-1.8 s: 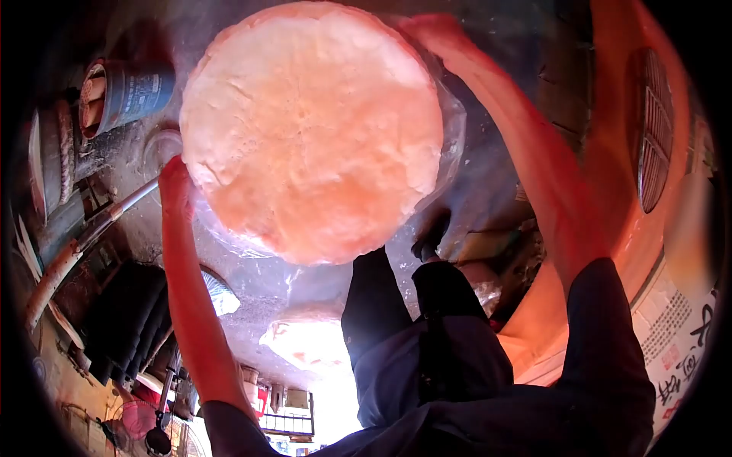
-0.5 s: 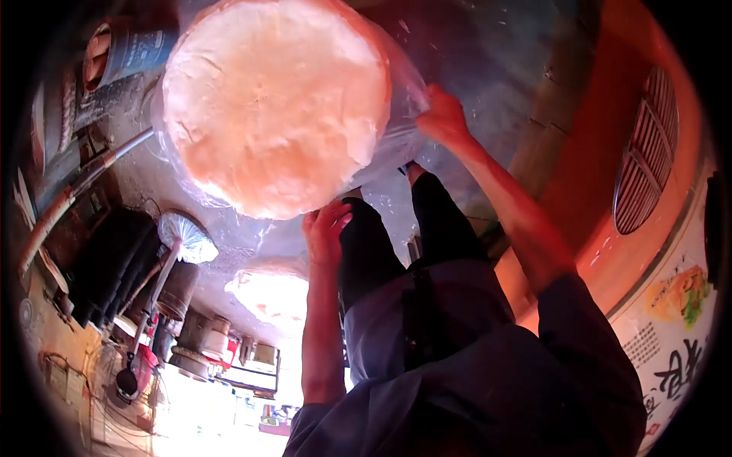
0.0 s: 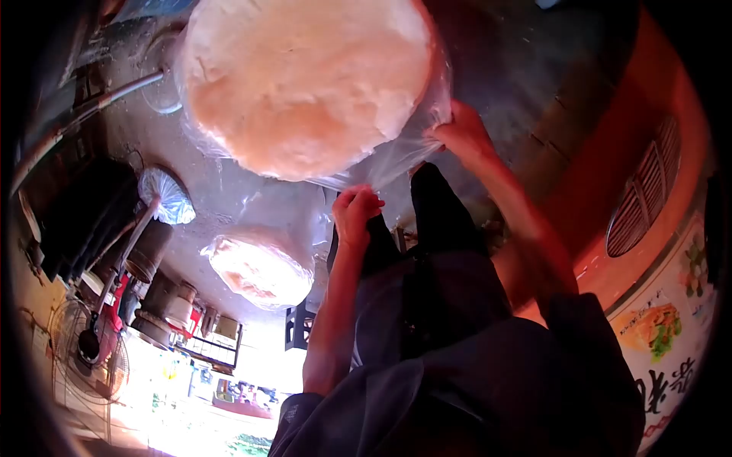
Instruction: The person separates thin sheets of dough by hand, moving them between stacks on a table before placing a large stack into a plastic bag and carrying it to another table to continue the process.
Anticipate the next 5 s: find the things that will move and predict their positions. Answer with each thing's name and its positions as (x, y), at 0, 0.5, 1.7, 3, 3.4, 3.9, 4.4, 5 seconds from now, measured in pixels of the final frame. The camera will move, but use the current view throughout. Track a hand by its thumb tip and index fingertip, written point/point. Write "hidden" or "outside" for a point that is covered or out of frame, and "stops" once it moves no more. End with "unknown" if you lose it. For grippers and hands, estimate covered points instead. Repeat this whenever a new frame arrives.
round slatted bamboo rack: (646, 189) (646, 189) (646, 189) (646, 189) (678, 172) (277, 93) (262, 298) hidden
clear plastic bag around a tall dough stack: (315, 91) (319, 91) (323, 74) (322, 69) (322, 69) (322, 69) (322, 69) hidden
left hand: (368, 190)/(370, 190) (373, 169)/(376, 173) (281, 170)/(268, 171) (296, 242)/(298, 241) (315, 272)/(318, 268) (327, 324)/(331, 317) (362, 375)/(358, 377) (403, 395)/(406, 386)
right hand: (429, 130)/(429, 116) (377, 146)/(406, 104) (447, 54)/(452, 25) (646, 212)/(635, 183) (657, 178)/(647, 164) (403, 97)/(400, 107) (325, 285)/(331, 273) (320, 384)/(322, 378)

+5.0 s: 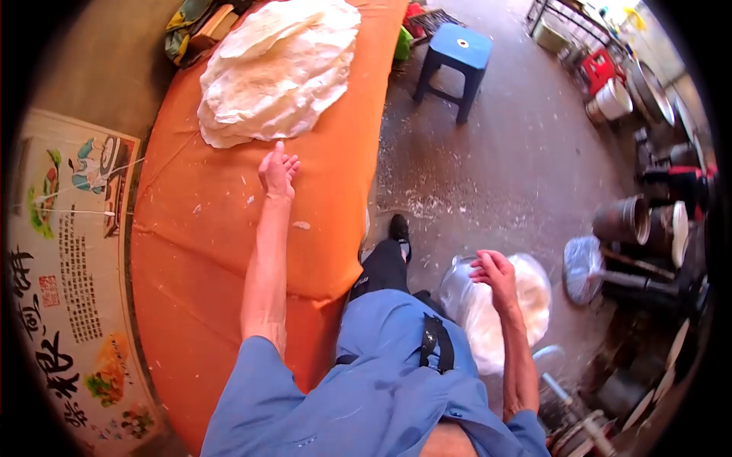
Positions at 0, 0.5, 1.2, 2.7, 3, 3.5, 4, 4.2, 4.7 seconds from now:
loose pile of thin dough sheets: (278, 74) (278, 74) (289, 61) (282, 63) (286, 66) (290, 71) (293, 85) (275, 88) (302, 91)
left hand: (280, 145)/(283, 149) (268, 125)/(273, 130) (306, 131)/(313, 127) (242, 55)/(248, 47) (244, 64)/(250, 59) (250, 79)/(255, 75) (309, 79)/(314, 75) (283, 70)/(288, 67) (285, 84)/(292, 82)
right hand: (485, 255)/(478, 253) (356, 38)/(359, 52) (330, 29)/(324, 38) (300, 45)/(300, 49) (300, 41)/(300, 46) (293, 28)/(292, 33) (290, 27)/(288, 34) (291, 27)/(290, 35) outside

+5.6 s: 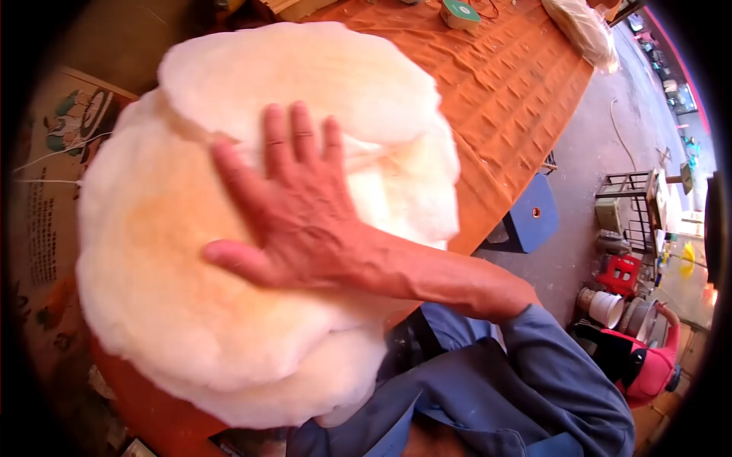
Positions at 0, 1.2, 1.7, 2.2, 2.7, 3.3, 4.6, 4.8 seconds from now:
loose pile of thin dough sheets: (257, 234) (321, 202) stops
small round thin dough sheet: (297, 86) (306, 170) (319, 177) (332, 184) (380, 176) (342, 154) (273, 231) (273, 234)
left hand: (264, 254)/(268, 236) (320, 288)/(311, 274) (298, 287)/(304, 270) (296, 247)/(303, 237) (260, 288)/(251, 273) (288, 296)/(290, 274) (287, 291)/(282, 275) (293, 291)/(287, 276)
right hand: (215, 253)/(237, 136) (361, 236)/(350, 219) (106, 94)/(125, 68) (420, 160)/(427, 133) (474, 134)/(474, 137) outside/(384, 13) (303, 290)/(305, 287) (290, 283)/(293, 278)

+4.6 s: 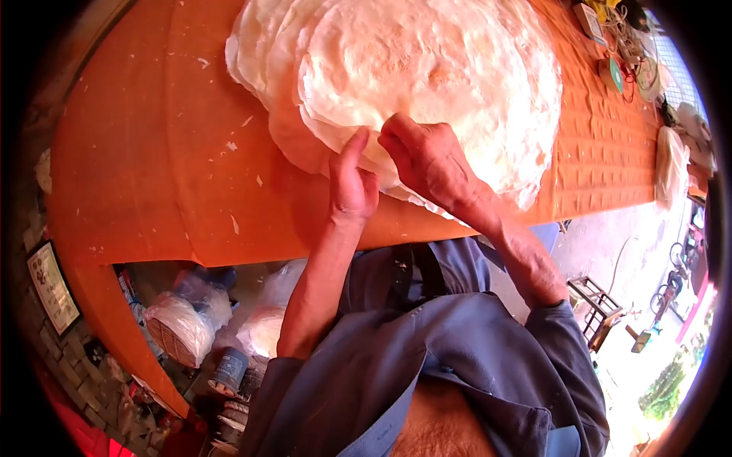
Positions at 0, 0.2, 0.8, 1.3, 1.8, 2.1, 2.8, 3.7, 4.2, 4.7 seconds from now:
small round thin dough sheet: (417, 66) (414, 69) (404, 67) (554, 40) (407, 77) (414, 82) hidden (388, 79) (387, 66) (374, 39)
left hand: (369, 132)/(365, 116) (361, 140)/(360, 122) (360, 142)/(352, 123) (353, 150)/(347, 135) (319, 165)/(350, 142) (313, 167)/(342, 141) (326, 164)/(329, 155) (295, 163)/(327, 157) (286, 136)/(319, 116) (343, 153)/(332, 140)
right hand: (391, 142)/(398, 140) (391, 124)/(400, 122) (380, 150)/(383, 153) unknown

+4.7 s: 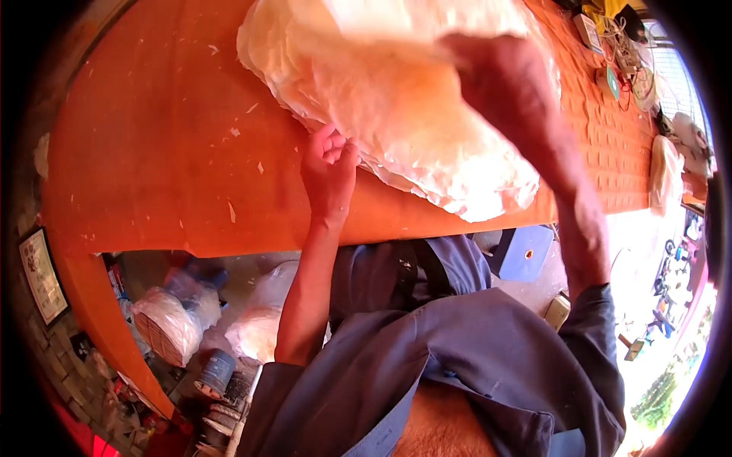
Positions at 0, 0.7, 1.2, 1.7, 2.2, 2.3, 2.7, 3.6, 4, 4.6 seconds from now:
small round thin dough sheet: (389, 29) (430, 65) (416, 37) (442, 49) (457, 93) (461, 92) (563, 81) (456, 62) (454, 66) (456, 72)
left hand: (349, 140)/(339, 127) (360, 134)/(368, 124) (352, 120)/(361, 117) (388, 156)/(378, 148) (403, 164)/(419, 168) (407, 157)/(425, 163) (397, 155)/(400, 149) (384, 145)/(372, 138) (386, 134)/(386, 134) (394, 114)/(405, 107)
right hand: (465, 59)/(444, 49) (463, 144)/(446, 124) (498, 67)/(502, 69) (482, 101)/(471, 98) (471, 182)/(470, 153) (459, 184)/(464, 151) (600, 94)/(603, 81) (497, 117)/(484, 102) (469, 129)/(464, 125) (432, 132)/(445, 117)

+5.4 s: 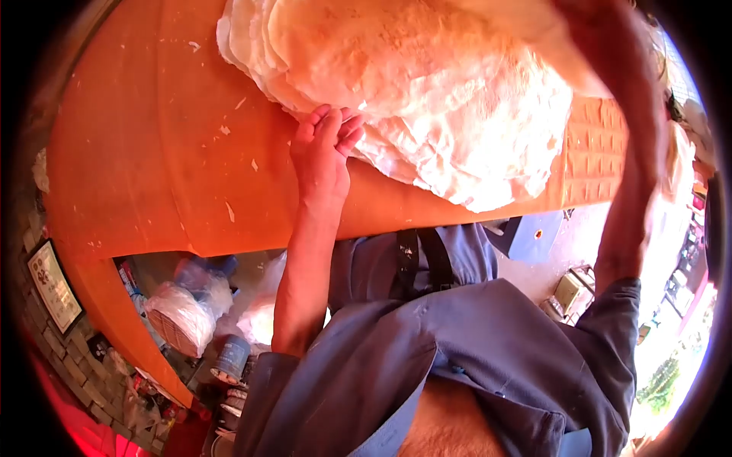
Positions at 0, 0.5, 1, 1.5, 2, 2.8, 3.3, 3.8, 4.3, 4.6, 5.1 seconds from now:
small round thin dough sheet: (538, 29) outside (386, 17) (378, 10) (371, 3) outside (391, 1) (378, 12) (395, 9) outside (403, 48)
left hand: (335, 113)/(333, 107) (349, 102)/(341, 105) (328, 89)/(346, 77) (335, 102)/(338, 92) (340, 107)/(341, 101) (388, 131)/(382, 123) (348, 109)/(347, 107) (352, 105)/(354, 102) (333, 91)/(345, 84) (352, 119)/(356, 98) (320, 132)/(322, 113)
right hand: (556, 9)/(564, 7) (441, 51)/(435, 48) (370, 98)/(376, 72) outside (429, 62)/(412, 54) (458, 53)/(455, 50) (440, 49)/(438, 51) (379, 77)/(382, 76) (368, 84)/(376, 78) (409, 68)/(405, 53) (432, 151)/(431, 124)

